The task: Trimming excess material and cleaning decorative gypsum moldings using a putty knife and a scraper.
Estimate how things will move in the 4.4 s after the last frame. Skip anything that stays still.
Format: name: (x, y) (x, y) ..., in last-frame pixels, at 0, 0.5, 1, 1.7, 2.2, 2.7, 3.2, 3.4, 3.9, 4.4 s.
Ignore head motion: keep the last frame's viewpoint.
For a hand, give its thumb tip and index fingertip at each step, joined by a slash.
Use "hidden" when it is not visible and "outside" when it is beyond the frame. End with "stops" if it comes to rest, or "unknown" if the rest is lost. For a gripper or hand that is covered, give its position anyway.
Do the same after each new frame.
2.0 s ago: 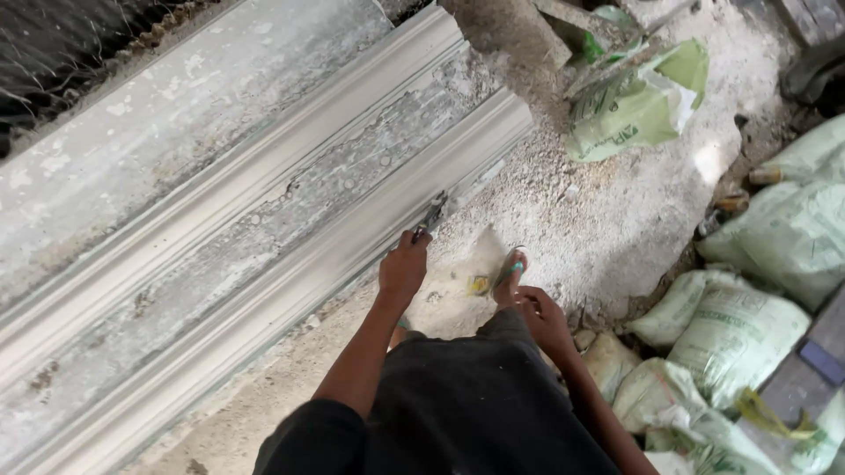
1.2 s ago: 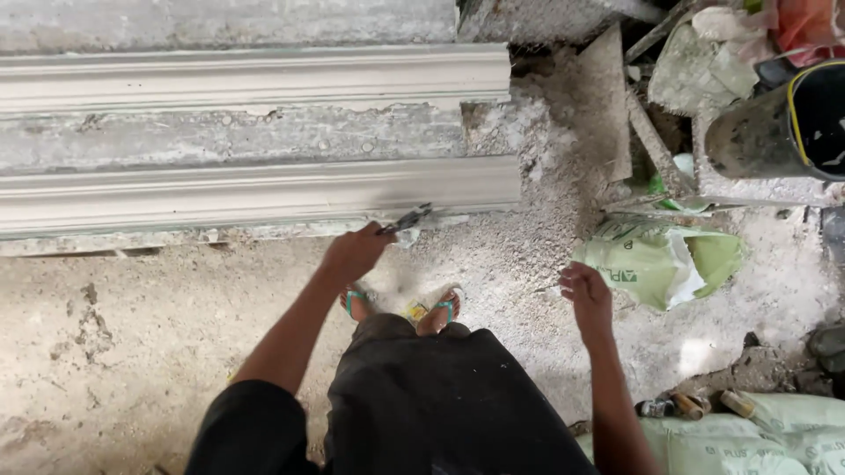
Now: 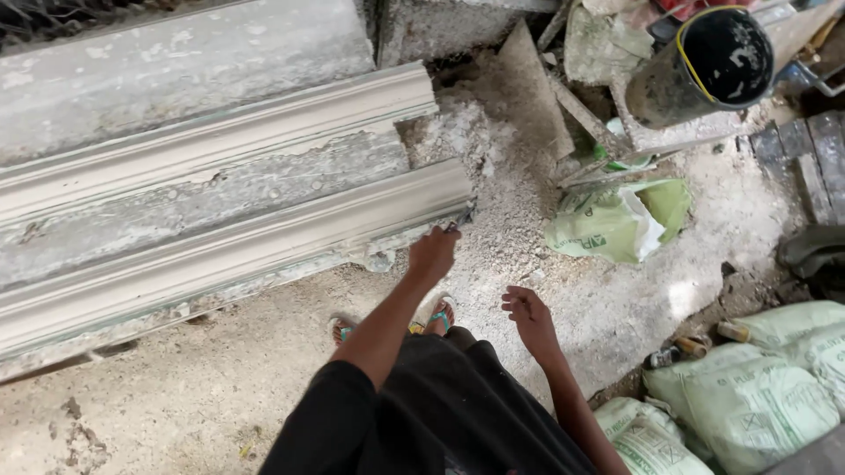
putty knife with purple handle: (457, 222) (455, 219) (442, 238) (383, 168) (399, 177) (327, 278) (291, 321) (320, 310) (350, 320) (388, 275)
left hand: (447, 248)/(458, 238) (446, 242)/(457, 233) (435, 260)/(440, 252) (369, 180)/(378, 166) (399, 179)/(387, 193) (324, 305)/(312, 297) (269, 344)/(283, 324) (294, 332)/(317, 312) (334, 342)/(341, 321) (381, 294)/(378, 277)
right hand: (514, 301)/(508, 290) (535, 312)/(530, 301) (536, 300)/(529, 289) (520, 300)/(516, 291) (501, 297)/(495, 287) (474, 289)/(467, 281) (468, 288)/(462, 279) (470, 311)/(465, 303) (461, 320)/(454, 311) (474, 326)/(468, 315)

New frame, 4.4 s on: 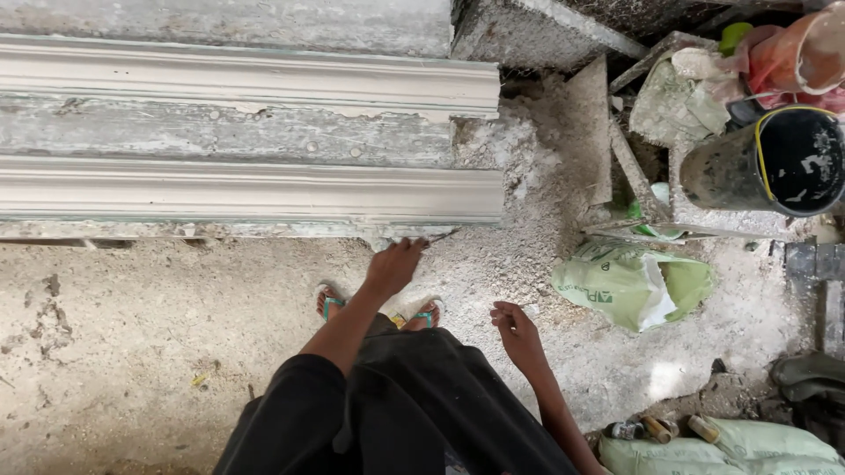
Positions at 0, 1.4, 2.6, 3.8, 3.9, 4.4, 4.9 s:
putty knife with purple handle: (430, 240) (107, 452) outside outside outside outside outside
left hand: (419, 256)/(420, 240) (122, 457)/(132, 453) outside outside outside outside outside
right hand: (499, 316)/(496, 304) (212, 356)/(212, 349) outside outside outside outside outside

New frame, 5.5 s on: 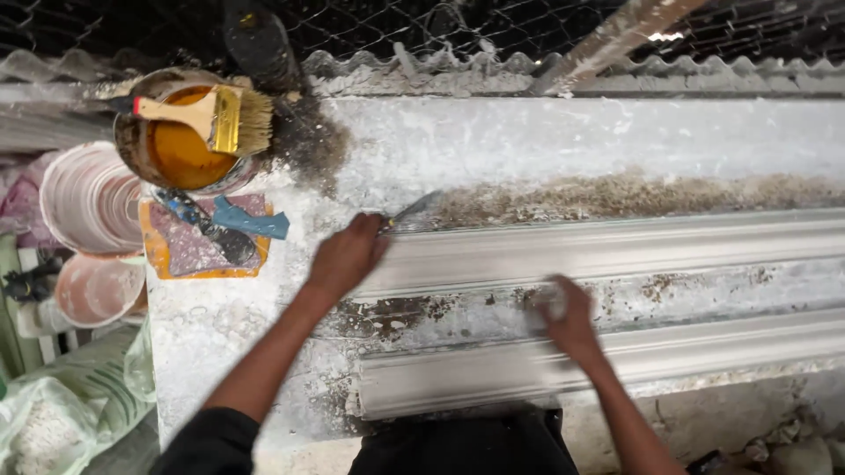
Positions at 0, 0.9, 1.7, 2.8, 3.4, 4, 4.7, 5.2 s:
putty knife with purple handle: (395, 219) (712, 209) (812, 184) outside outside outside outside outside
left hand: (383, 237)/(380, 225) (704, 214)/(692, 204) (818, 186)/(801, 171) outside outside outside outside outside
right hand: (539, 303)/(555, 278) (649, 291)/(694, 276) (830, 257)/outside outside outside outside outside outside

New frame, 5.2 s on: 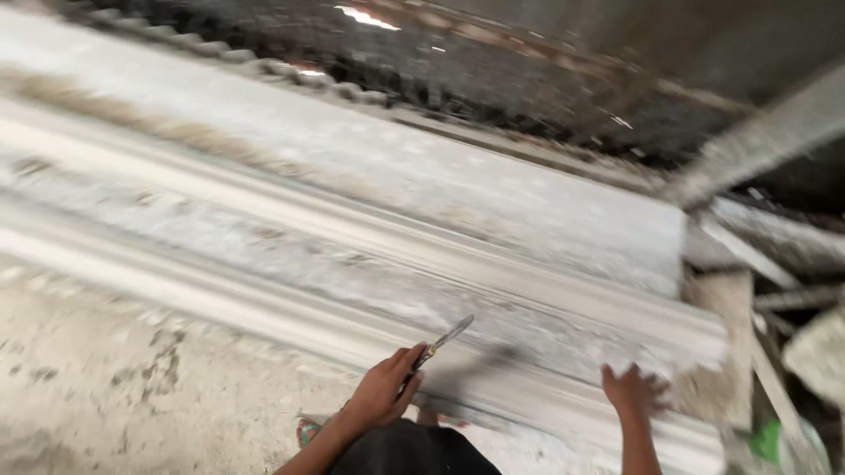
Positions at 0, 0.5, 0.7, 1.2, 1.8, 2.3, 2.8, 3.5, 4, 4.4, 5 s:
putty knife with purple handle: (432, 348) (209, 449) outside (24, 389) outside outside outside outside outside outside outside
left hand: (417, 375)/(419, 342) outside/(205, 457) outside (34, 399)/(20, 389) outside outside outside outside outside outside outside
right hand: (603, 366)/(636, 363) (338, 339)/(341, 316) (271, 342)/(270, 323) (100, 262)/(97, 251) (16, 179)/(20, 149) outside outside outside (9, 196)/(20, 180) outside outside

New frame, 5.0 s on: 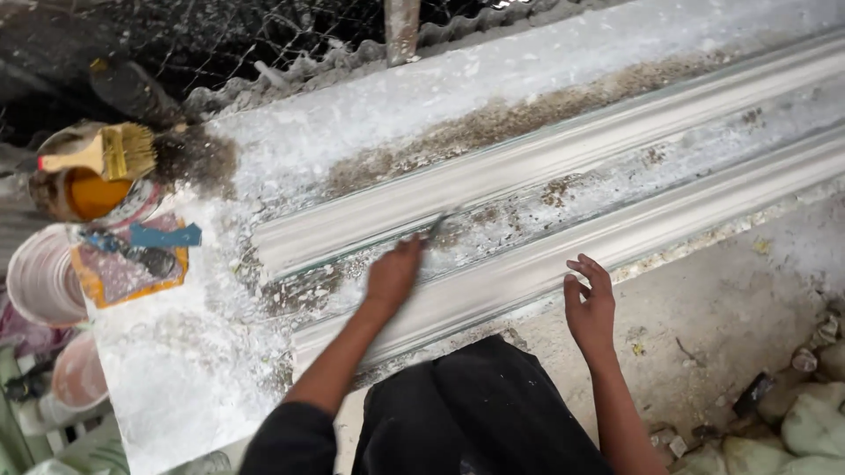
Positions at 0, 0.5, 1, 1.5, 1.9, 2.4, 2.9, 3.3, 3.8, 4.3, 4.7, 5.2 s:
putty knife with purple handle: (428, 235) (472, 208) (446, 201) (630, 136) (567, 155) (730, 91) (759, 87) (832, 53) (823, 55) outside (840, 46) outside
left hand: (418, 257)/(417, 234) (458, 229)/(470, 214) (427, 227)/(445, 212) (621, 151)/(623, 147) (559, 179)/(564, 168) (721, 108)/(724, 100) (754, 104)/(751, 97) (823, 73)/(826, 65) (820, 70)/(820, 66) outside (839, 60)/(836, 57) outside
right hand: (568, 277)/(568, 263) (548, 273)/(551, 260) (605, 265)/(603, 253) (748, 214)/(738, 206) (779, 213)/(774, 205) outside outside outside outside outside outside outside

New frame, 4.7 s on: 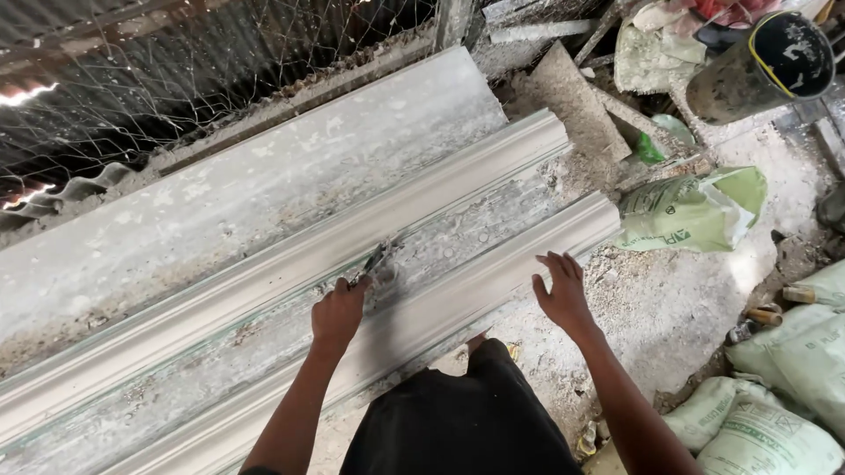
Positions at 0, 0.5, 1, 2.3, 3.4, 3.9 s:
putty knife with purple handle: (368, 267) (512, 200) (509, 193) (546, 190) (513, 99) (489, 85)
left hand: (359, 291)/(368, 280) (504, 221)/(512, 205) (496, 213)/(507, 203) (545, 202)/(547, 197) (509, 105)/(499, 114) (489, 88)/(476, 85)
right hand: (535, 278)/(539, 256) (574, 230)/(574, 213) (617, 215)/(617, 202) (635, 228)/(632, 220) (621, 206)/(616, 197) (622, 222)/(617, 213)

